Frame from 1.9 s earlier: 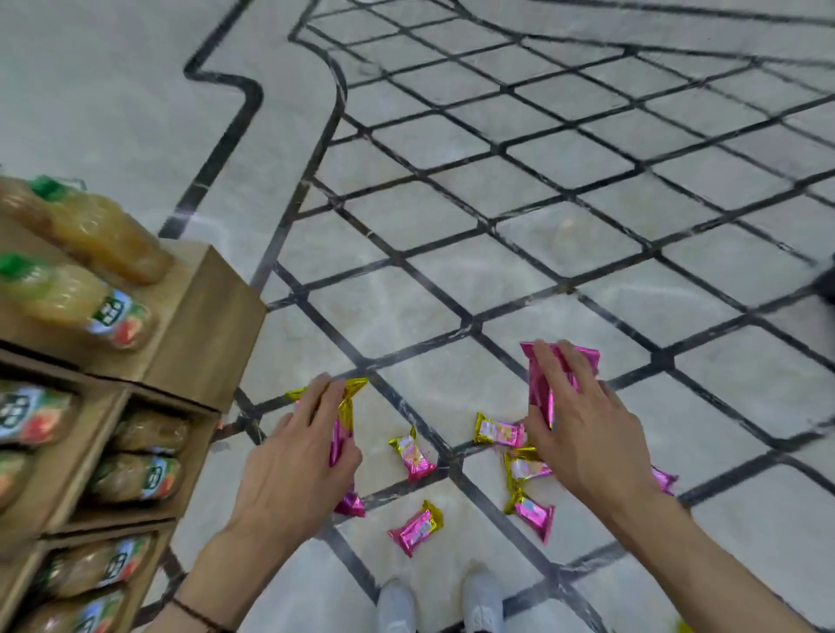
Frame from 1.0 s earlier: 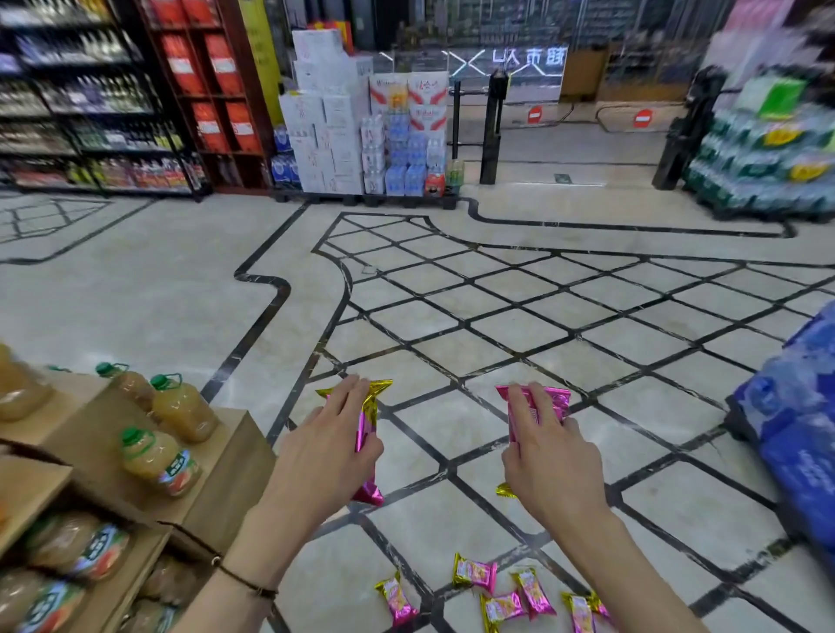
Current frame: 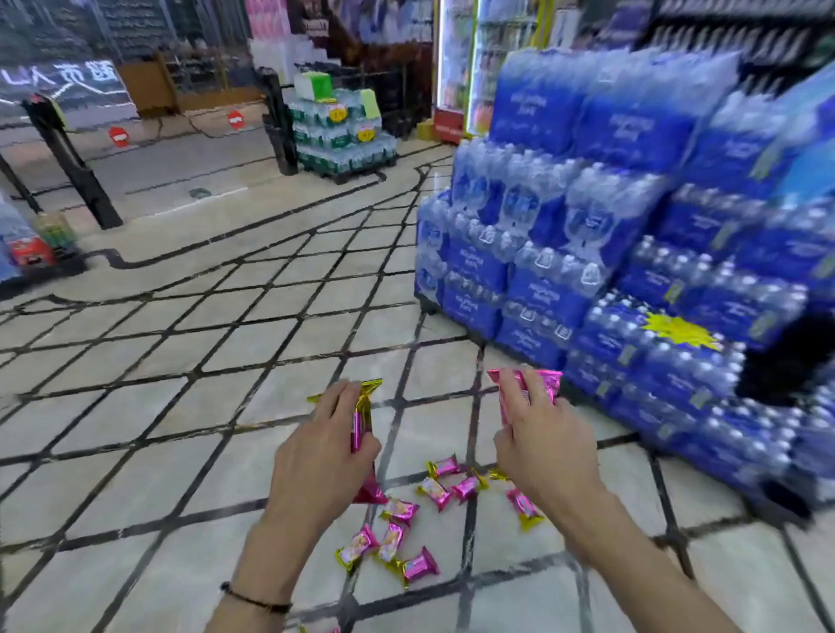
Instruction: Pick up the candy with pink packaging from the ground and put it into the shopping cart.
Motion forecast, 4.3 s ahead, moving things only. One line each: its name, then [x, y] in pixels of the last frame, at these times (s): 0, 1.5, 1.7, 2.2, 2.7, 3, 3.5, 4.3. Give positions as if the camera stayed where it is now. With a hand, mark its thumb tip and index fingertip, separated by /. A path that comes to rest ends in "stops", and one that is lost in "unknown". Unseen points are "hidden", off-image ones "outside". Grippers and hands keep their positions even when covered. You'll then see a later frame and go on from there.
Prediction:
pink and gold candy packet: [357, 437] hidden hidden hidden hidden hidden hidden outside

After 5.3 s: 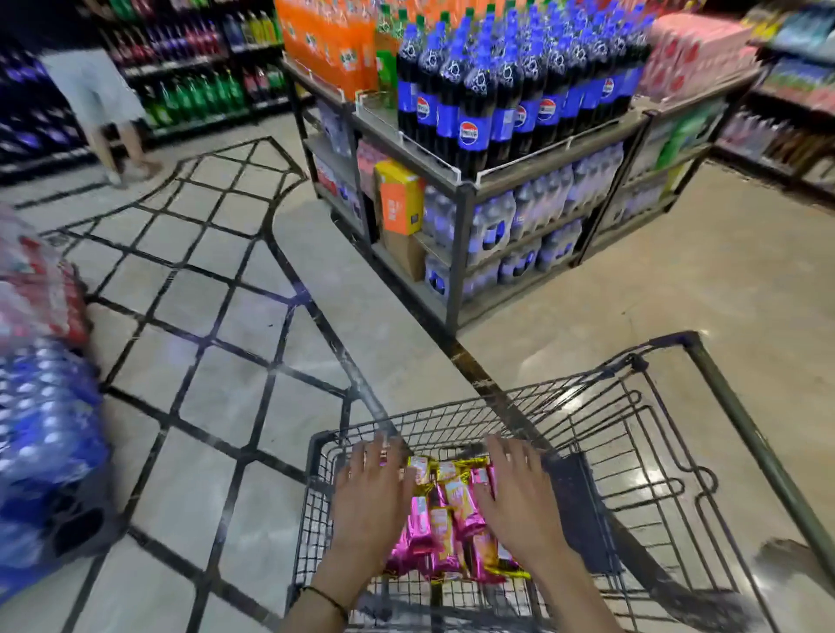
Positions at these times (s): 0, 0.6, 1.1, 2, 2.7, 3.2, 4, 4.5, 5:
left hand: [410, 474]/[395, 454] [263, 563]/[215, 533] outside unknown
right hand: [476, 479]/[489, 435] [388, 501]/[372, 445] outside unknown

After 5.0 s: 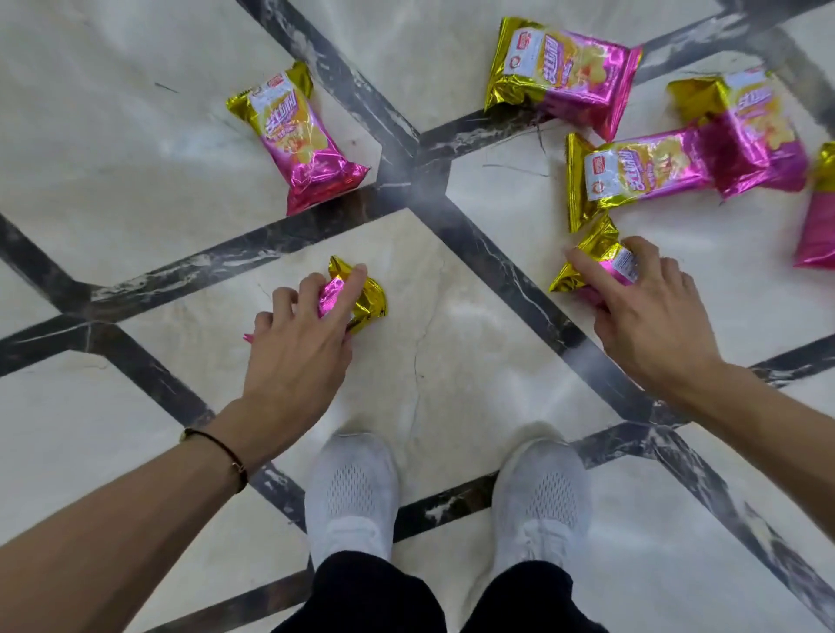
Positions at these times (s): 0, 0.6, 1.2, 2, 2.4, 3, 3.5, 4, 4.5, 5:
pink and gold candy packet: [334, 303] [207, 112] hidden hidden hidden hidden hidden hidden hidden hidden
pink and gold candy packet: [605, 268] [792, 255] hidden hidden hidden hidden hidden hidden hidden hidden
left hand: [340, 343]/[351, 269] [307, 262]/outside unknown
right hand: [608, 316]/[579, 249] [747, 364]/[772, 159] unknown

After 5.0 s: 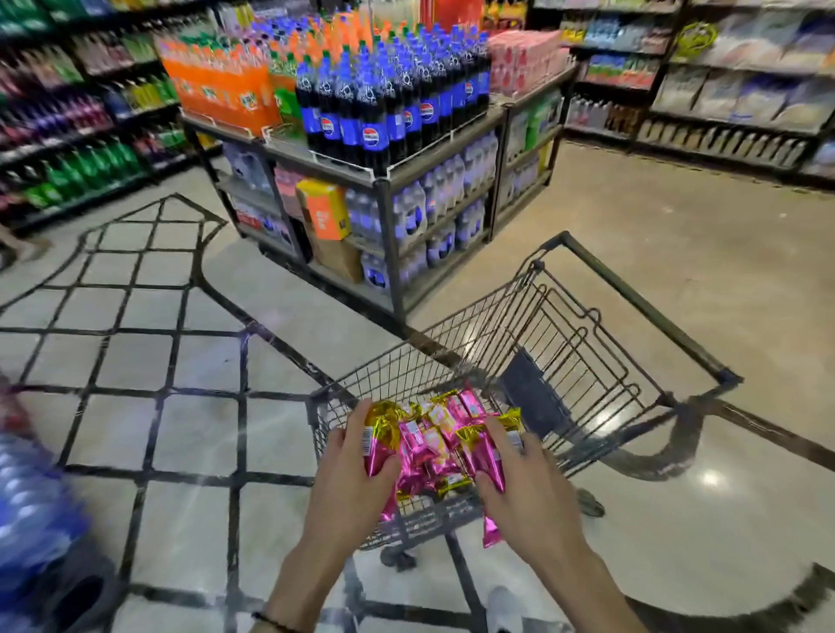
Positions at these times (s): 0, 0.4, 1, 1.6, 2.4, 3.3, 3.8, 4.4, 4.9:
pink and gold candy packet: [380, 446] [400, 404] [388, 373] [395, 399] [394, 402] [387, 399] [387, 399] hidden hidden
pink and gold candy packet: [493, 462] [481, 352] [465, 354] [451, 381] [454, 387] [464, 362] [464, 362] hidden hidden
left hand: [398, 450]/[367, 394] [413, 405]/[385, 366] [399, 375]/[380, 348] [405, 401]/[388, 383] [404, 405]/[384, 393] [380, 381]/[362, 367] [343, 385]/[321, 368] [319, 630]/outside unknown
right hand: [477, 465]/[491, 410] [467, 364]/[472, 325] [458, 362]/[461, 331] [447, 390]/[447, 369] [452, 396]/[452, 376] [439, 354]/[435, 334] [388, 340]/[379, 318] [295, 534]/[255, 518] outside

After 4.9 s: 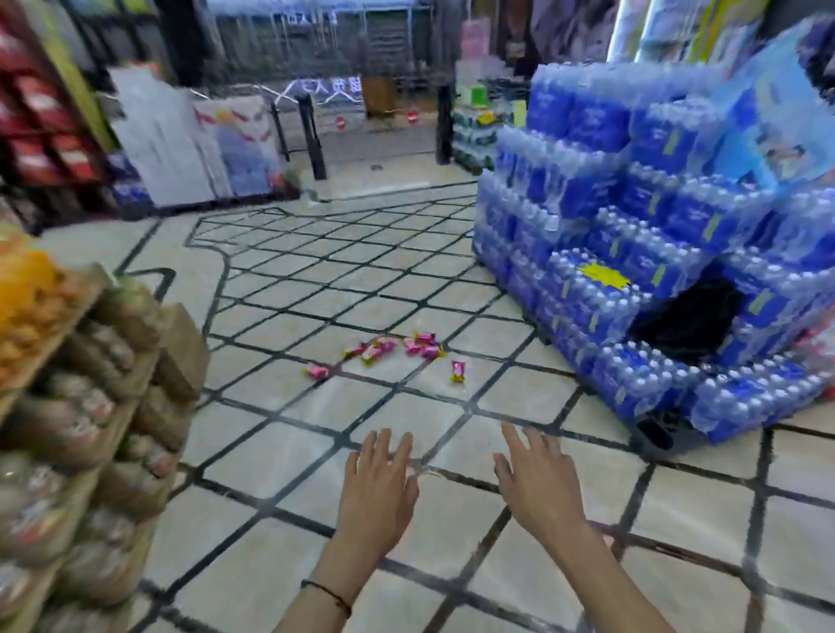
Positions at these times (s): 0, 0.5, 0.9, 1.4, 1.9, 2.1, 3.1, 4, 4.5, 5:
pink and gold candy packet: [316, 372] [316, 372] [316, 372] [316, 372] [316, 372] [316, 372] [316, 372] [315, 361] [298, 302] [285, 237]
pink and gold candy packet: [372, 352] [372, 352] [372, 352] [372, 352] [372, 352] [372, 352] [372, 352] [358, 348] [337, 295] [321, 230]
left hand: [412, 490]/[405, 447] [280, 402]/[271, 379] [301, 332]/[295, 316] [305, 286]/[300, 278] [302, 252]/[301, 249] [302, 258]/[300, 257] [316, 347]/[309, 345] [318, 358]/[312, 352] [302, 299]/[296, 292] [288, 233]/[282, 226]
right hand: [498, 454]/[505, 424] [362, 369]/[369, 351] [364, 323]/[367, 312] [350, 281]/[350, 275] [340, 254]/[342, 250] [341, 255]/[343, 253] [365, 343]/[362, 338] [364, 353]/[363, 345] [339, 303]/[343, 295] [319, 236]/[328, 231]

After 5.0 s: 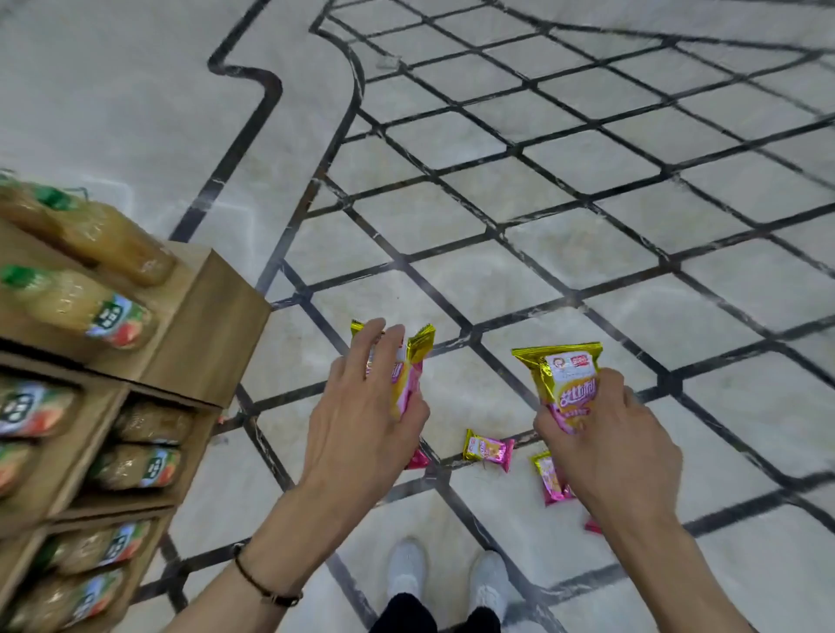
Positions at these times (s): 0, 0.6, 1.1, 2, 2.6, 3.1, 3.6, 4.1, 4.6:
pink and gold candy packet: [402, 381] [562, 309] hidden hidden hidden hidden hidden hidden hidden
pink and gold candy packet: [568, 389] outside hidden hidden hidden hidden hidden hidden hidden
left hand: [418, 383]/[403, 327] [620, 319]/[552, 52] unknown
right hand: [544, 405]/[595, 397] outside unknown

